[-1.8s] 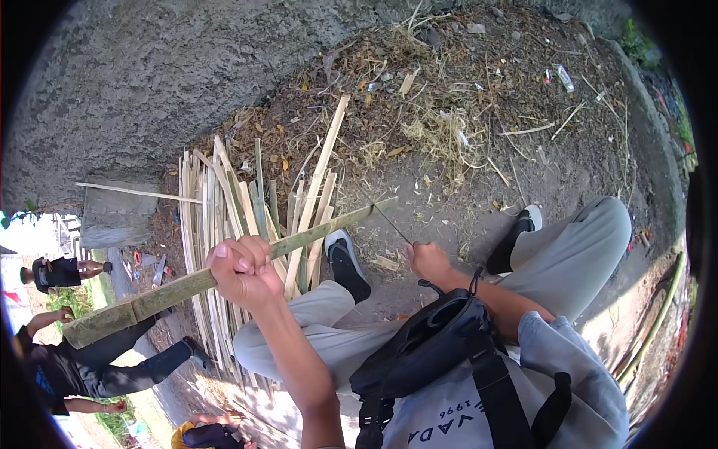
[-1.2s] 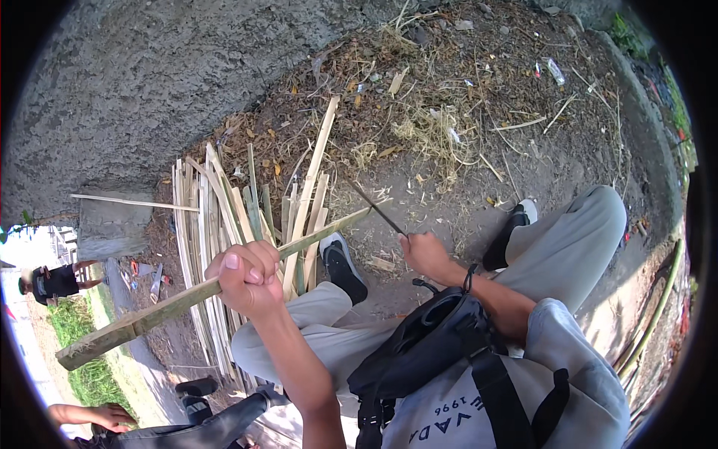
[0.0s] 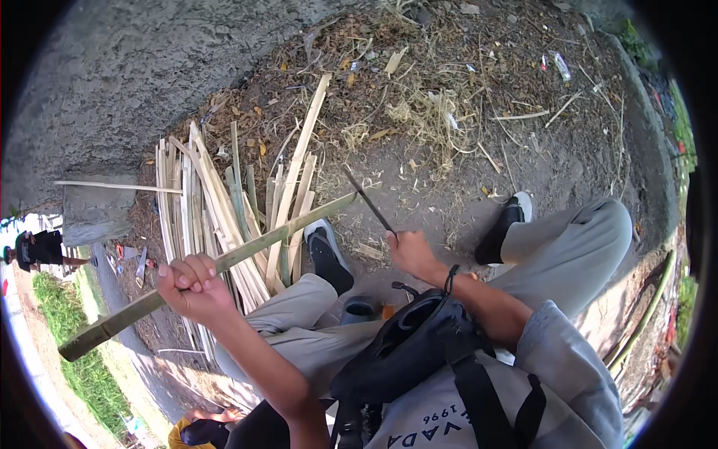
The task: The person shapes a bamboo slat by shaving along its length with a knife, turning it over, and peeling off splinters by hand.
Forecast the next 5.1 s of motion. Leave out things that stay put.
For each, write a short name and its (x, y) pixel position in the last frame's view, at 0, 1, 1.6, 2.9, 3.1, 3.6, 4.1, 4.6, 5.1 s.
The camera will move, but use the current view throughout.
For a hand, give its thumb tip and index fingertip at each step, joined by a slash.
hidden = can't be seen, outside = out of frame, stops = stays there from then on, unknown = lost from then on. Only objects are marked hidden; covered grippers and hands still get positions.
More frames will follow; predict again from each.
long bamboo slat: (227, 260) (227, 241) (223, 256) (168, 269) (170, 268) (162, 258) (156, 262) (163, 269) (183, 247)
long dark knife: (376, 210) (382, 208) (371, 212) (684, 272) (580, 115) (500, 135) (487, 138) (468, 143) (463, 147)
left hand: (155, 267)/(180, 292) (144, 240)/(165, 263) (158, 252)/(181, 274) (185, 231)/(204, 252) (182, 229)/(201, 251) (187, 216)/(207, 239) (150, 242)/(169, 234) (157, 242)/(176, 248) (155, 241)/(164, 213)
right hand: (387, 231)/(397, 242) (397, 233)/(406, 233) (388, 236)/(398, 233) (688, 224)/(682, 213) (568, 132)/(563, 140) (491, 146)/(498, 161) (477, 146)/(484, 157) (466, 160)/(476, 171) (460, 164)/(469, 168)

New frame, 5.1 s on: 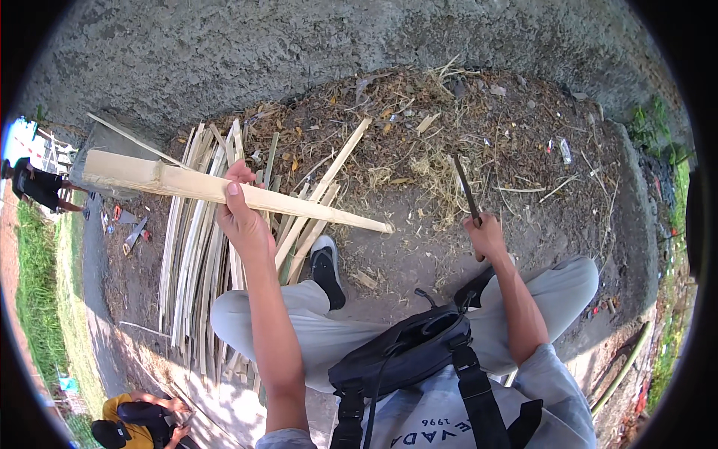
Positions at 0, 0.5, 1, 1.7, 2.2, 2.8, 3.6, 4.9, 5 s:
long bamboo slat: (249, 196) (251, 188) (253, 212) (258, 219) (249, 221) (271, 228) (254, 256) (264, 252) (261, 253)
long dark knife: (472, 205) (470, 205) (453, 225) (406, 249) (413, 239) (402, 253) (388, 247) (406, 252) (404, 249)
left hand: (231, 178)/(242, 164) (227, 177)/(236, 169) (225, 187)/(226, 187) (227, 197)/(215, 202) (218, 196)/(214, 203) (226, 200)/(225, 215) (207, 236)/(205, 245) (219, 237)/(213, 244) (219, 235)/(212, 241)
right hand: (467, 218)/(473, 223) (466, 219)/(474, 228) (448, 231)/(455, 230) (413, 264)/(417, 271) (416, 252)/(420, 261) (412, 266)/(414, 276) (397, 262)/(401, 271) (411, 265)/(416, 272) (416, 262)/(421, 271)

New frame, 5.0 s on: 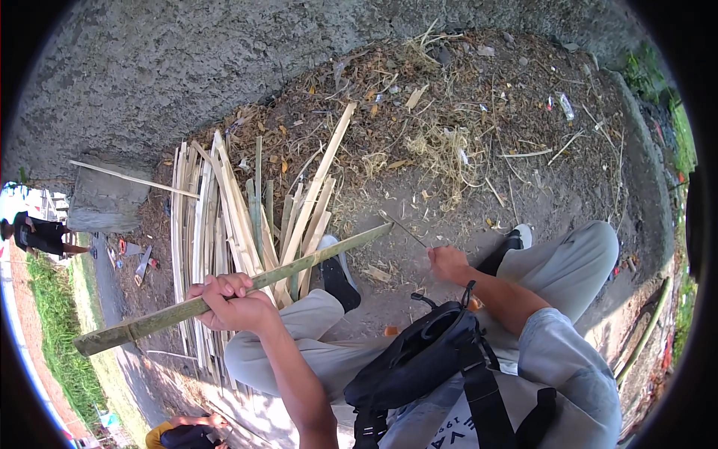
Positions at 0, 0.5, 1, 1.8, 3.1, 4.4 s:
long bamboo slat: (256, 283) (261, 286) (242, 317) (213, 317) (216, 294) (268, 288)
long dark knife: (414, 236) (417, 240) (407, 229) (383, 245) (370, 224) (343, 234)
left hand: (207, 273)/(201, 281) (206, 288)/(212, 292) (194, 344)/(198, 338) (201, 328)/(185, 303) (177, 323)/(227, 278) (184, 349)/(230, 307)
right hand: (428, 248)/(435, 256) (430, 249)/(437, 258) (422, 241)/(429, 251) (403, 256)/(411, 264) (401, 243)/(402, 253) (372, 258)/(378, 271)

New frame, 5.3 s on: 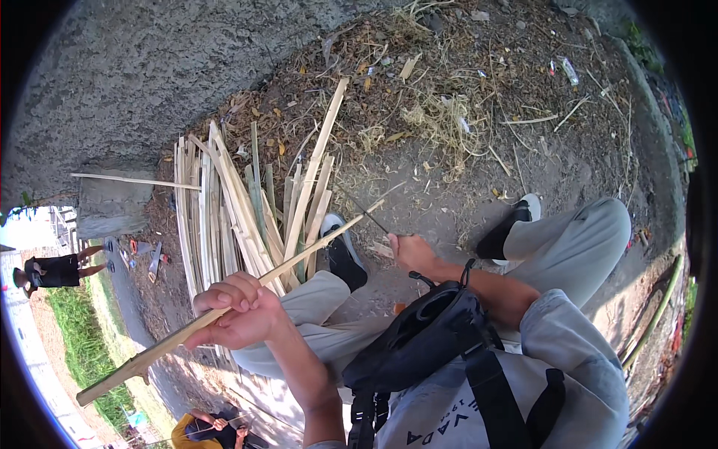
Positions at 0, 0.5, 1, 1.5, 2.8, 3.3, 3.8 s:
long bamboo slat: (264, 280) (258, 274) (250, 276) (251, 272) (229, 287) (214, 307) (214, 305)
long dark knife: (371, 218) (375, 218) (378, 226) (383, 236) (396, 214) (393, 212) (439, 186)
left hand: (187, 347)/(224, 300) (182, 329)/(214, 287) (180, 327)/(208, 286) (181, 325)/(209, 282) (166, 336)/(187, 299) (154, 373)/(164, 341) (156, 371)/(166, 339)
right hand: (385, 232)/(392, 243) (394, 231)/(402, 245) (402, 240)/(411, 253) (401, 241)/(408, 248) (409, 224)/(420, 237) (404, 220)/(418, 230) (441, 186)/(452, 198)

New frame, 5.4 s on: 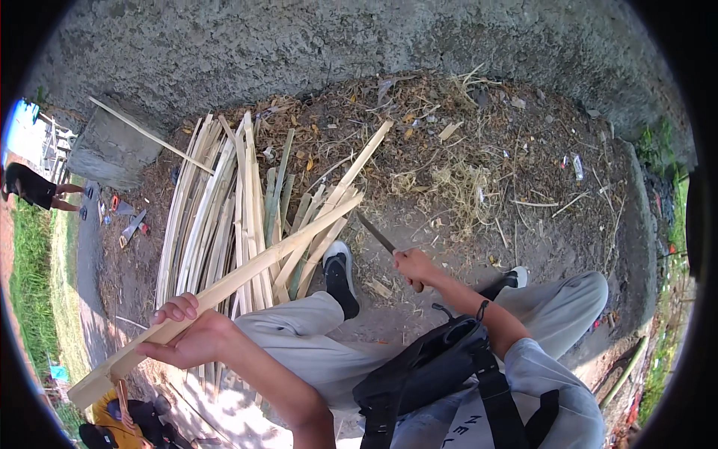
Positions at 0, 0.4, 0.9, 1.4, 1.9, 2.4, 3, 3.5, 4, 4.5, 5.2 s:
long bamboo slat: (222, 290) (220, 292) (225, 282) (224, 287) (232, 282) (233, 278) (271, 254) (321, 234) (342, 258) (309, 262) (325, 245)
long dark knife: (388, 245) (461, 224) (412, 237) (469, 223) (442, 239) (502, 206) (443, 236) (401, 224) (359, 235) (366, 244) (409, 257)
left hand: (136, 350)/(158, 315) (135, 355)/(157, 320) (139, 335)/(164, 297) (136, 345)/(161, 308) (137, 332)/(165, 295) (135, 327)/(163, 296) (173, 278)/(222, 248) (205, 249)/(277, 229) (229, 304)/(302, 262) (202, 297)/(265, 265) (210, 270)/(276, 241)
right hand: (404, 241)/(405, 262) (466, 226)/(475, 246) (423, 236)/(429, 257) (474, 222)/(478, 246) (453, 240)/(457, 260) (499, 211)/(502, 230) (451, 247)/(457, 262) (421, 247)/(417, 262) (398, 264)/(399, 280) (394, 274)/(396, 281) (412, 269)/(415, 282)

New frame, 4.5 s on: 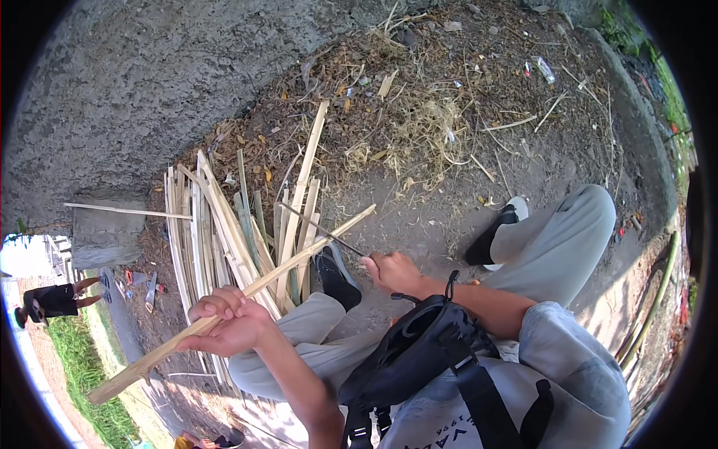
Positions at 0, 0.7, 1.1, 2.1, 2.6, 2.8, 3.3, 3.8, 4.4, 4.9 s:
long bamboo slat: (249, 291) (254, 272) (227, 261) (192, 260) (201, 285) (201, 298) (268, 274) (279, 272) (279, 277) (285, 280)
long dark knife: (332, 238) (388, 231) (384, 233) (349, 221) (333, 228) (324, 236) (328, 243) (342, 228) (328, 248) (313, 238)
left hand: (176, 348)/(211, 308) (171, 327)/(208, 287) (154, 308)/(163, 259) (204, 244)/(201, 237) (193, 260)/(206, 257) (203, 278)/(216, 272) (201, 329)/(240, 301) (226, 291)/(241, 306) (232, 301)/(242, 314) (254, 312)/(254, 322)
right hand: (368, 257)/(377, 261) (394, 242)/(404, 252) (393, 249)/(404, 250) (381, 239)/(387, 250) (364, 244)/(373, 253) (359, 250)/(369, 257) (364, 257)/(371, 263) (368, 247)/(376, 260) (355, 256)/(364, 274) (350, 258)/(359, 272)

